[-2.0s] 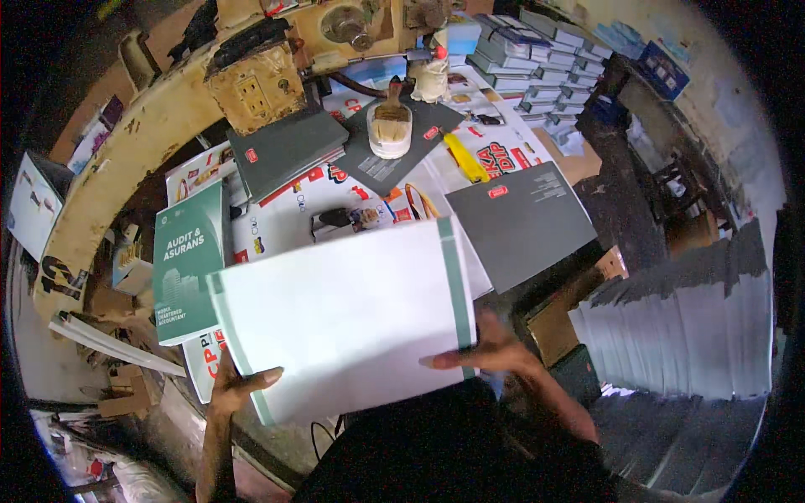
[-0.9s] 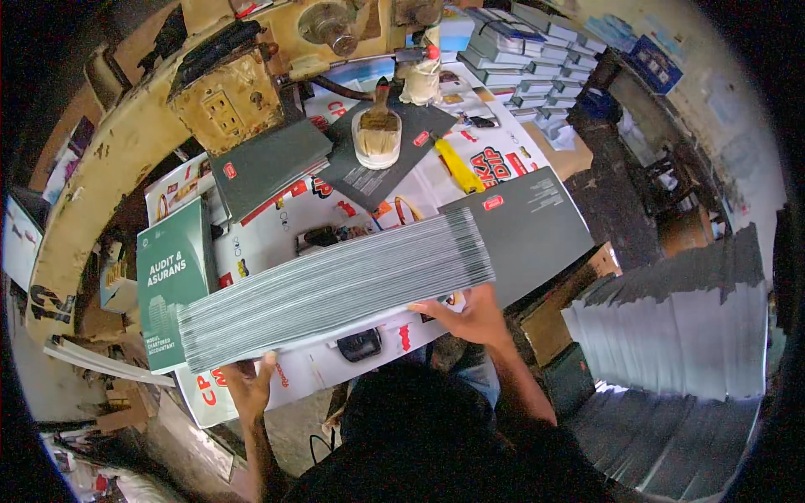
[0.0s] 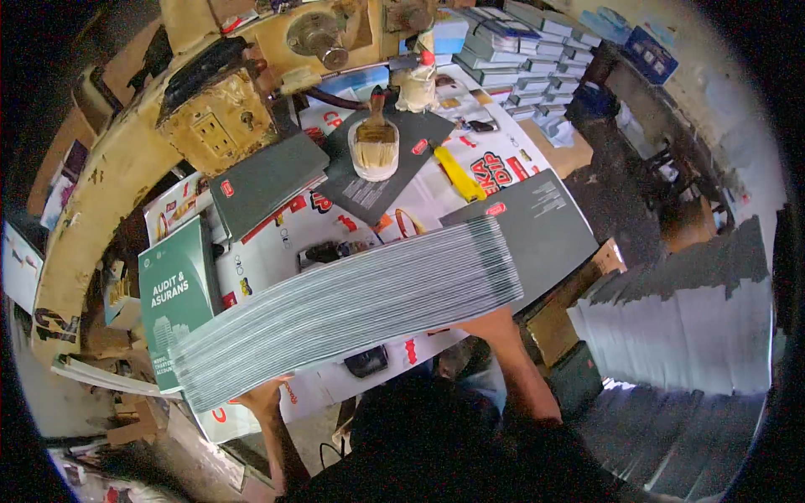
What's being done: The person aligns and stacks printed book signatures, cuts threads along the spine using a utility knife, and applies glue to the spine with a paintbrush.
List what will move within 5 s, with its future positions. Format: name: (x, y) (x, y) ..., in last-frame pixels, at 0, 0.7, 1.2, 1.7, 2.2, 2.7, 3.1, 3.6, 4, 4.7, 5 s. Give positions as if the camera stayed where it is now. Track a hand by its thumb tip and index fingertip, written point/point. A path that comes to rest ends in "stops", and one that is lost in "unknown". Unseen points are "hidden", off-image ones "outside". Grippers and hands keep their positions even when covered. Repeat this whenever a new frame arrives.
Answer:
stack of white book signatures with green borders: (348, 306) (342, 295) (345, 308) (340, 312) (318, 304) (495, 243) (531, 227) (518, 225) (516, 239) (520, 244) (517, 246)
left hand: (280, 368)/(239, 352) (280, 351)/(237, 346) (282, 361)/(247, 353) (282, 375)/(253, 359) (262, 368)/(229, 348) (411, 312)/(396, 297) (495, 258)/(475, 250) (483, 255)/(441, 263) (485, 278)/(450, 281) (491, 284)/(452, 281) (484, 284)/(453, 289)
right hand: (429, 323)/(449, 269) (410, 322)/(442, 235) (415, 326)/(439, 252) (428, 328)/(450, 270) (422, 316)/(445, 258) (561, 233)/(562, 216) (578, 203)/(581, 201) (566, 206)/(567, 206) (561, 214)/(561, 198) (566, 219)/(565, 214) (564, 224)/(566, 218)

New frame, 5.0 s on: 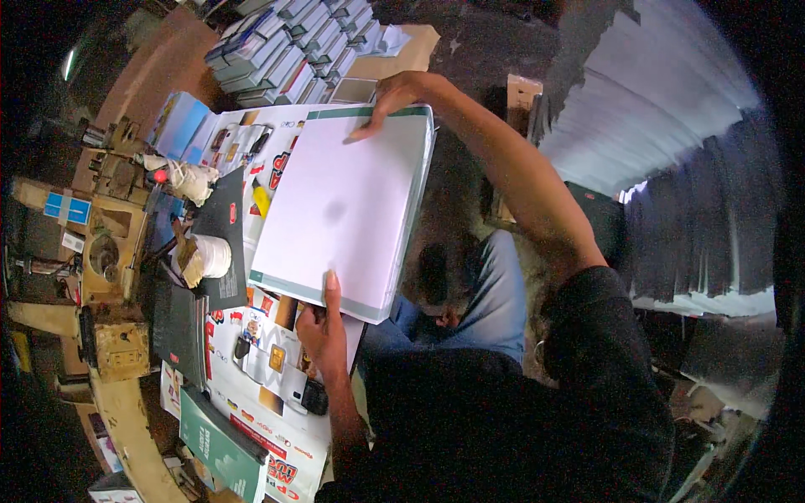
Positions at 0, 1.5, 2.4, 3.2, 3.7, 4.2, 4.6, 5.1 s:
stack of white book signatures with green borders: (343, 210) (355, 200) (349, 200) (346, 205) (357, 204) (370, 209) (366, 213) (356, 208)
left hand: (331, 277)/(333, 293) (258, 185)/(251, 188) (322, 213)/(292, 198) (345, 154)/(307, 144) (349, 149)/(296, 143) (361, 145)/(309, 148) (343, 143)/(286, 137) (240, 251)/(202, 267)
right hand: (365, 144)/(384, 127) (369, 136)/(390, 109) (386, 231)/(398, 241) (395, 135)/(423, 162) (404, 125)/(438, 153) (377, 207)/(416, 222) (383, 266)/(422, 265) (226, 239)/(242, 227)

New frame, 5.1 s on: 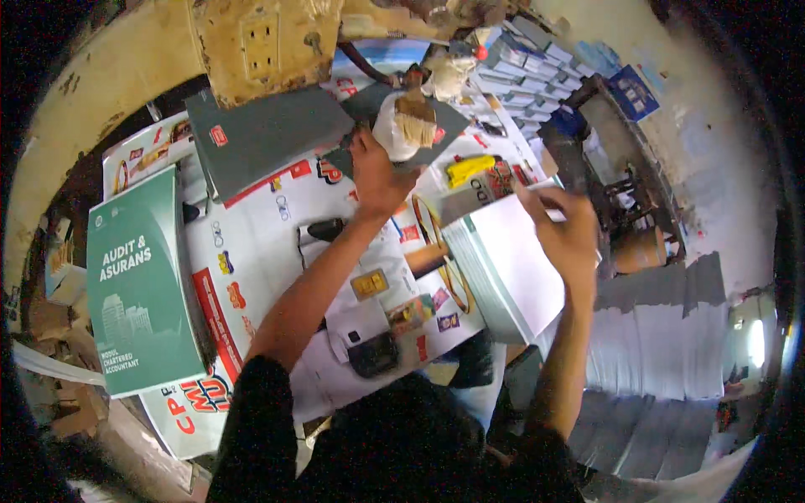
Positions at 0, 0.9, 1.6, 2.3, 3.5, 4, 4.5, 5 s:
wide wooden paintbrush: (415, 106) (446, 94) (455, 120) (474, 118) (588, 390) (512, 369) stops
left hand: (413, 165)/(373, 125) (417, 164)/(375, 125) (416, 162)/(362, 121) (413, 160)/(365, 116) (532, 225)/(538, 210) (587, 254)/(587, 242) (591, 256)/(593, 244) (586, 253)/(587, 240)
right hand: (525, 190)/(530, 199) (445, 81)/(459, 85) (470, 99)/(473, 106) (472, 96)/(494, 105) (598, 417)/(608, 403) (541, 384)/(546, 384) (538, 380)/(552, 379) (539, 367)/(547, 362)

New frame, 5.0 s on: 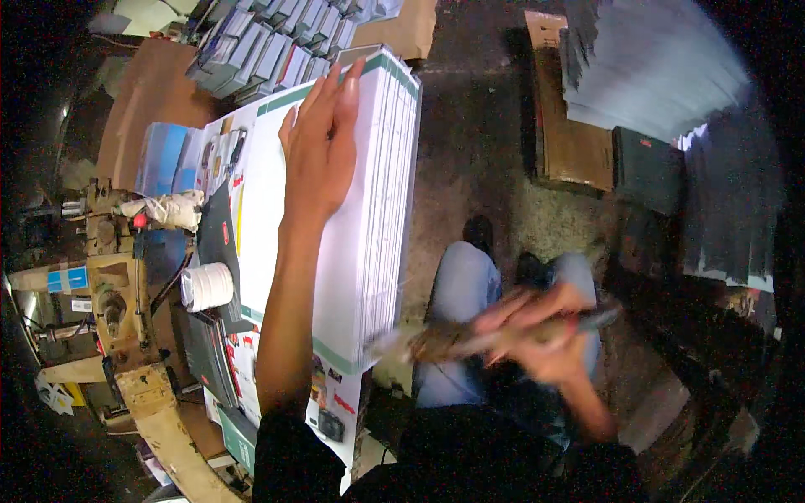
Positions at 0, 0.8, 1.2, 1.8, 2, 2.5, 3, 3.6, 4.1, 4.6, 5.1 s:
wide wooden paintbrush: (475, 338) (468, 74) (456, 107) (548, 48) (575, 168) (478, 227) (492, 236) (487, 249) (473, 74) (460, 145) (473, 137)
right hand: (477, 334)/(494, 306) (484, 78)/(506, 64) (478, 108)/(492, 96) (563, 53)/(569, 43) (614, 199)/(640, 191) (472, 231)/(483, 214) (495, 259)/(522, 238) (505, 273)/(526, 246) (470, 72)/(482, 65) (465, 154)/(482, 135) (493, 124)/(497, 110)

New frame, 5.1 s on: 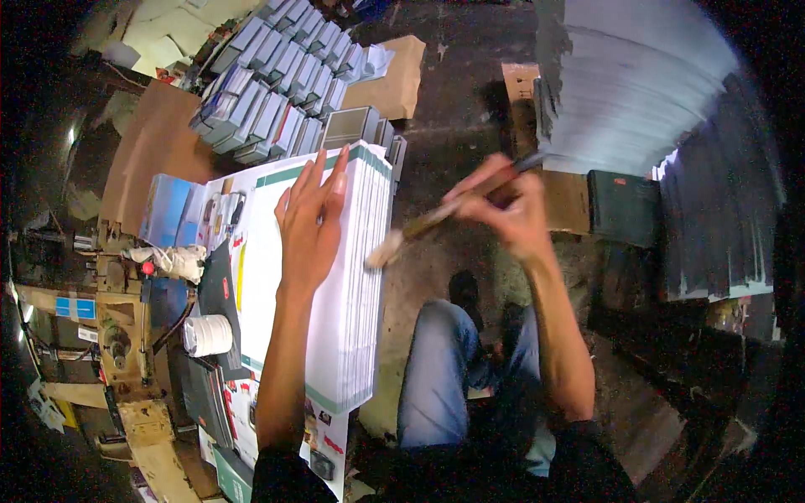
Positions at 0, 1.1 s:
right hand: (459, 202)/(464, 188) (437, 240)/(435, 189)

